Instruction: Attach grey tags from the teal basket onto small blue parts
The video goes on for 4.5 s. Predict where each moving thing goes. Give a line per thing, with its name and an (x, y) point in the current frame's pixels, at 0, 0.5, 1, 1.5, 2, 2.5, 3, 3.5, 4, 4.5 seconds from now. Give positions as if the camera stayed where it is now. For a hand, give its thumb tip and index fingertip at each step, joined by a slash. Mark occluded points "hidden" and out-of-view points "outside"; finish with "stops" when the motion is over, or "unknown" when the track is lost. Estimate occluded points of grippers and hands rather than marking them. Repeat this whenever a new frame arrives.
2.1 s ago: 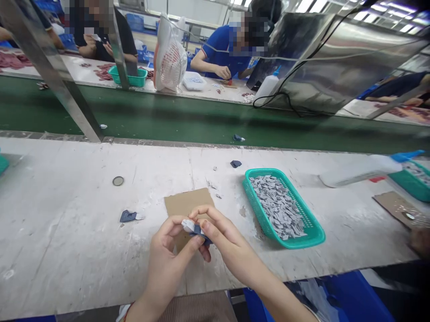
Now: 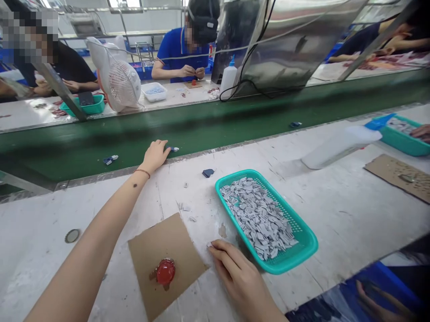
small blue part with grey tip: (172, 149) (139, 183) (100, 288) (122, 302) (141, 304) outside outside outside outside outside
small grey tag: (210, 245) (207, 246) (155, 276) (138, 285) (147, 277) (147, 294) outside outside outside hidden
left hand: (169, 148)/(169, 144) (155, 174)/(153, 172) (116, 281)/(114, 268) (128, 304)/(127, 288) (143, 313)/(152, 285) outside/(154, 321) outside/(124, 316) outside outside/(123, 318) (124, 312)/(136, 288)
right hand: (219, 257)/(207, 251) (212, 249)/(206, 247) (158, 279)/(149, 281) (138, 284)/(139, 282) (144, 276)/(149, 268) (144, 290)/(147, 282) outside outside outside outside/(98, 313)

